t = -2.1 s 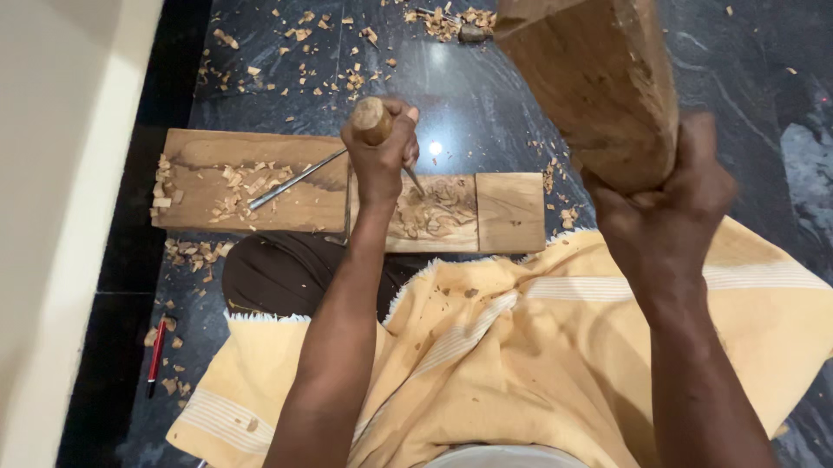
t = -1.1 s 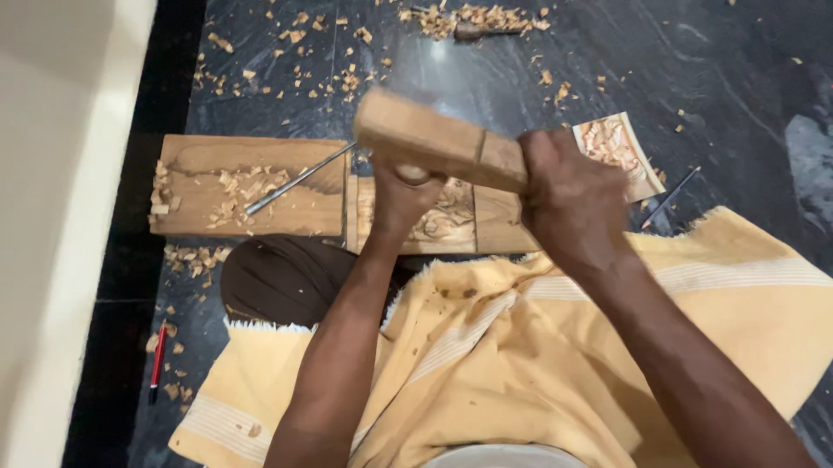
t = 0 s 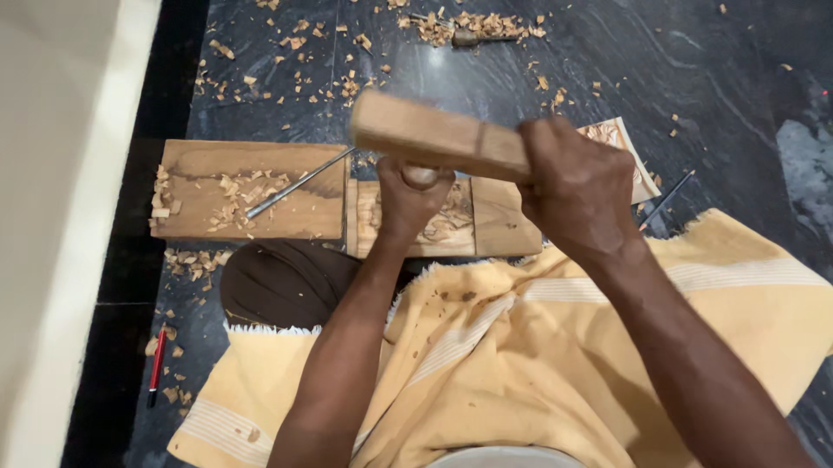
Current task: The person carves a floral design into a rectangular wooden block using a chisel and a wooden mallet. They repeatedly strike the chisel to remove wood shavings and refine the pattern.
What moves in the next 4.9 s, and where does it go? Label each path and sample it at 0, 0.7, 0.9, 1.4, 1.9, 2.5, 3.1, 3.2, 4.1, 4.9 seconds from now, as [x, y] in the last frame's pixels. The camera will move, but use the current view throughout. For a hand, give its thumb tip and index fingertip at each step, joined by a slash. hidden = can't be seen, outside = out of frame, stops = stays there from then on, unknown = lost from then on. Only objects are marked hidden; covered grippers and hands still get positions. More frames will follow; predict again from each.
wooden mallet: [449, 140] [554, 183] [551, 187] [546, 179] [544, 180] [543, 178] [361, 79] [383, 48] [511, 55] [452, 60]
flat chisel with light wooden handle: [419, 177] [314, 128] [330, 118] [396, 123] [409, 124] [402, 124] [359, 144] [360, 137] [350, 130] [383, 138]
left hand: [453, 163]/[435, 147] [334, 88]/[327, 82] [347, 78]/[347, 73] [432, 104]/[423, 107] [447, 118]/[437, 121] [441, 120]/[431, 120] [389, 136]/[387, 135] [395, 134]/[392, 135] [375, 98]/[370, 104] [409, 128]/[402, 127]
right hand: [522, 166]/[525, 136] [521, 229]/[533, 222] [519, 230]/[530, 229] [513, 224]/[526, 224] [511, 223]/[524, 229] [511, 222]/[522, 223] [437, 114]/[431, 71] [412, 112]/[419, 65] [497, 149]/[553, 111] [466, 128]/[487, 82]

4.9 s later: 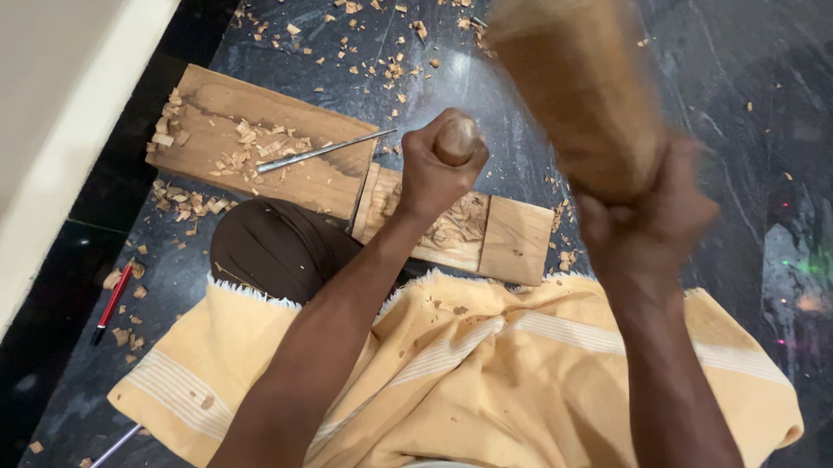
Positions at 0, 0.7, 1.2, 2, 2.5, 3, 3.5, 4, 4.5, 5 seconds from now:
wooden mallet: [586, 97] [514, 159] [617, 218] [516, 183] [593, 232] [589, 227] [593, 231] [595, 230] [601, 227] [608, 238]
flat chisel with light wooden handle: [454, 146] [411, 127] [450, 137] [452, 182] [390, 120] [335, 124] [352, 144] [363, 142] [353, 134] [330, 127]
left hand: [484, 144]/[477, 141] [447, 107]/[433, 98] [486, 133]/[473, 125] [494, 185]/[479, 168] [425, 106]/[403, 74] [314, 67]/[312, 67] [289, 74]/[342, 88] [288, 75]/[346, 90] [311, 68]/[335, 79] [278, 61]/[304, 71]
right hand: [568, 166]/[621, 132] [559, 213]/[580, 180] [568, 266]/[606, 260] [583, 222]/[605, 193] [556, 274]/[578, 256] [548, 266]/[558, 260] [551, 268]/[560, 264] [556, 265]/[565, 262] [560, 262]/[567, 260] [567, 269]/[572, 273]

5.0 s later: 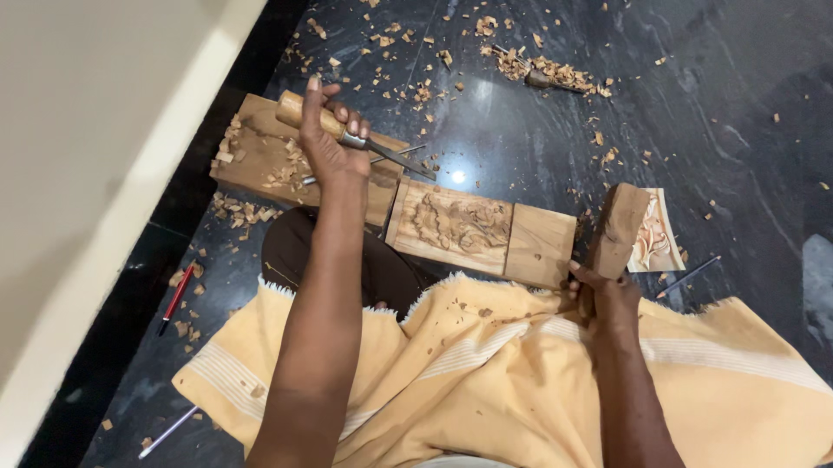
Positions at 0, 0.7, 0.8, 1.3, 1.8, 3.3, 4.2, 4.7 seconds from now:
wooden mallet: [616, 237] [614, 238] [615, 239] [637, 231] [619, 239] [620, 237] [618, 241] [597, 213]
flat chisel with light wooden handle: [351, 138] [356, 131] [357, 131] [365, 129] [363, 141] [365, 150] [529, 163] [522, 174]
left hand: [308, 84]/[330, 92] [310, 86]/[330, 90] [306, 84]/[332, 92] [336, 85]/[348, 81] [367, 90]/[353, 86] [354, 99]/[350, 102] [559, 184]/[573, 174] [396, 139]/[403, 117]
right hand: [576, 268]/[582, 271] [575, 267]/[582, 272] [574, 267]/[581, 273] [586, 257]/[589, 260] [581, 256]/[571, 259] [582, 258]/[576, 259] [584, 254]/[582, 261] [575, 241]/[594, 248]

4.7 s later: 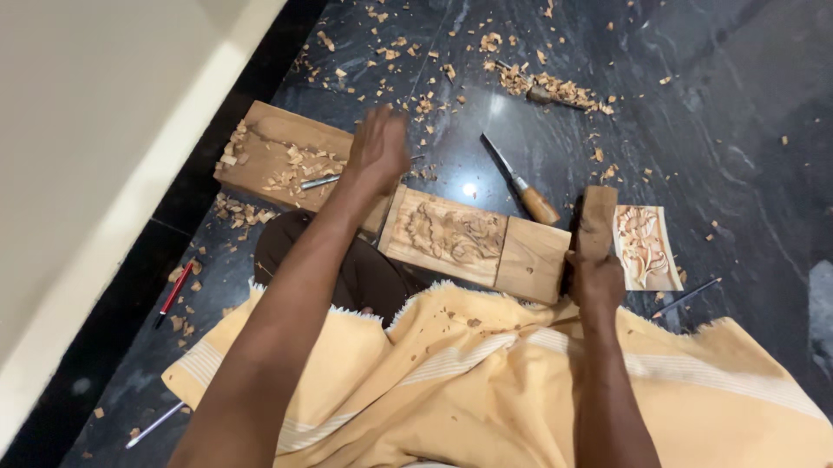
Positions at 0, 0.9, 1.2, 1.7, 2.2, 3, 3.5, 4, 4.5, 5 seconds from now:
flat chisel with light wooden handle: [521, 185] [571, 252] [573, 269] [596, 273] [591, 253] [612, 353] [556, 315] [557, 308] [555, 307] [560, 300]
wooden block with floral carving: [475, 246] [475, 242] [490, 248] [522, 247] [538, 263] [515, 218] [531, 215] stops
left hand: [393, 146]/[401, 124] [423, 268]/[446, 192] [414, 271]/[455, 198] [515, 250]/[474, 257] [497, 261]/[463, 232] [498, 278]/[487, 266] [513, 278]/[519, 277] [526, 281]/[529, 285] stops
right hand: [571, 254]/[590, 263] [553, 276]/[565, 275] [555, 290]/[575, 287] [590, 269]/[569, 268] [573, 266]/[541, 254] [581, 375]/[615, 358] [553, 348]/[573, 315] [549, 347]/[570, 310] [548, 344]/[566, 307] [558, 332]/[566, 300]

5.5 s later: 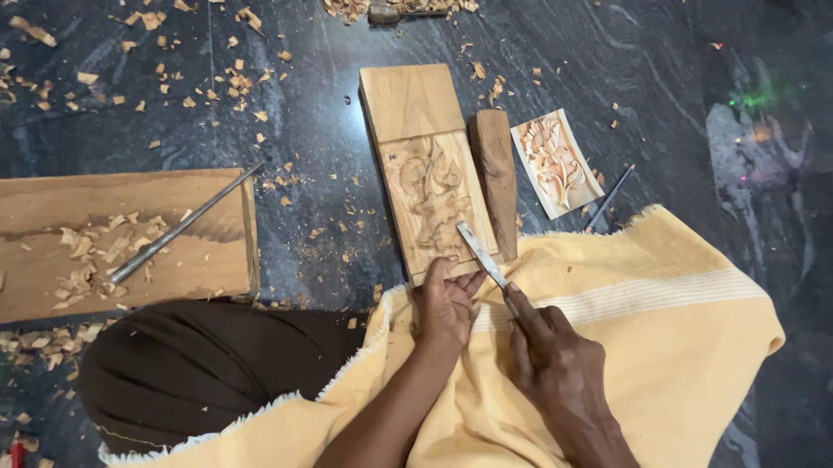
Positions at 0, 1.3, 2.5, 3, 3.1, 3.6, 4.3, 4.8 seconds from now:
flat chisel with light wooden handle: [502, 283] [503, 274] [520, 267] [492, 269] [492, 270] [490, 269] [474, 264] [475, 263]
wooden block with floral carving: [427, 172] [422, 171] [414, 171] [415, 169] stops
right hand: [518, 325]/[514, 283] [523, 313]/[512, 274] [534, 303]/[528, 266] [507, 305]/[500, 270] [507, 306]/[500, 271] [505, 307]/[498, 270] [483, 306]/[483, 268] [489, 315]/[483, 265]

